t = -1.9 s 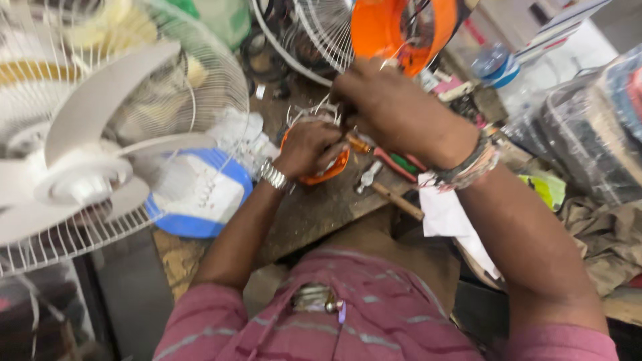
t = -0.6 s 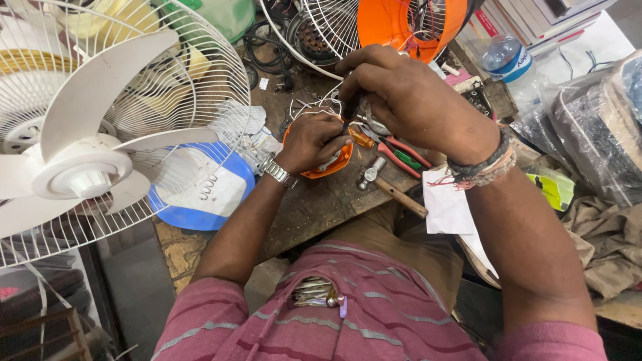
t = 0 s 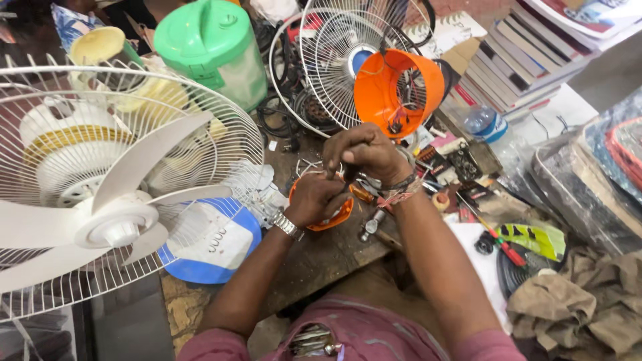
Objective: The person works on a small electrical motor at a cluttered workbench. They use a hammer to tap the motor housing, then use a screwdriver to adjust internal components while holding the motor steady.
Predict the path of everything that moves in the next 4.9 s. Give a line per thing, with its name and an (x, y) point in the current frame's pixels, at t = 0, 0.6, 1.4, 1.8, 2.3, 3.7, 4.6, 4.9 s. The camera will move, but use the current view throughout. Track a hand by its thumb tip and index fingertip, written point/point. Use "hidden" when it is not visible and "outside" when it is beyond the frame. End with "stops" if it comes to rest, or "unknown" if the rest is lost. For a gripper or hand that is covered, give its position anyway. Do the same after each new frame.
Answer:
dark-handled screwdriver with metal cap: (351, 172) (358, 150) (349, 169) (348, 166) (358, 158) (347, 174) stops
left hand: (351, 198)/(337, 197) (350, 199)/(342, 198) (350, 202)/(347, 194) (352, 195)/(348, 190) (351, 197)/(347, 194) (349, 198)/(340, 198) stops
right hand: (348, 155)/(339, 164) (363, 157)/(355, 169) (368, 148)/(359, 157) (347, 142)/(341, 146) (350, 143)/(334, 149) (350, 139)/(346, 145) (353, 139)/(343, 151) (350, 156)/(343, 159)

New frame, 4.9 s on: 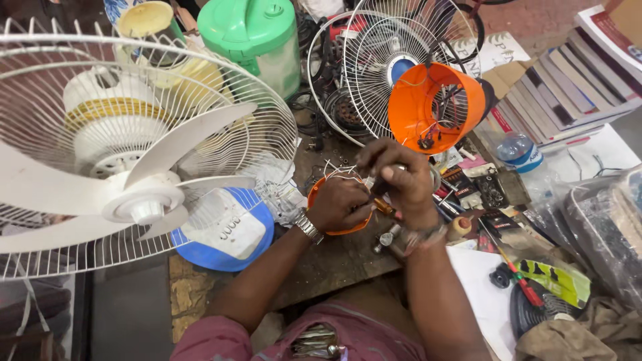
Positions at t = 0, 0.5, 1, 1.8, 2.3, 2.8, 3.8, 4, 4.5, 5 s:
right hand: (390, 167)/(379, 169) (389, 161)/(384, 165) (392, 168)/(388, 168) (392, 187)/(382, 189) (399, 165)/(385, 171) (392, 166)/(380, 170) (400, 168)/(387, 165) (386, 158)/(373, 165) (391, 143)/(375, 156) (388, 146)/(373, 156)

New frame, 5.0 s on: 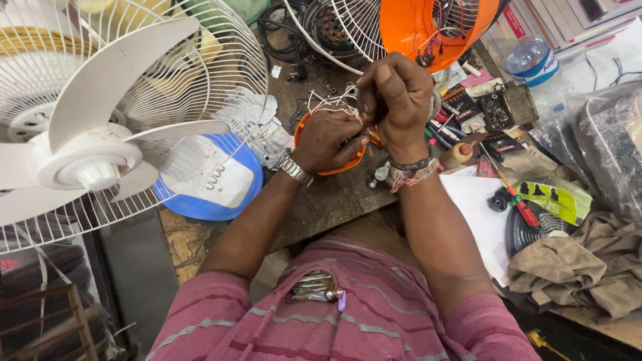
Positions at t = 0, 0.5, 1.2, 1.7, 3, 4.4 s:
dark-handled screwdriver with metal cap: (376, 114) (378, 116) (389, 117) (377, 129) (396, 118) (384, 132)
left hand: (366, 143)/(357, 137) (366, 145)/(360, 139) (369, 151)/(360, 142) (368, 156)/(367, 140) (370, 156)/(365, 144) (369, 155)/(368, 146)
right hand: (385, 68)/(367, 84) (376, 111)/(365, 120) (408, 132)/(387, 143) (387, 123)/(370, 134) (405, 122)/(386, 140) (412, 92)/(394, 93)

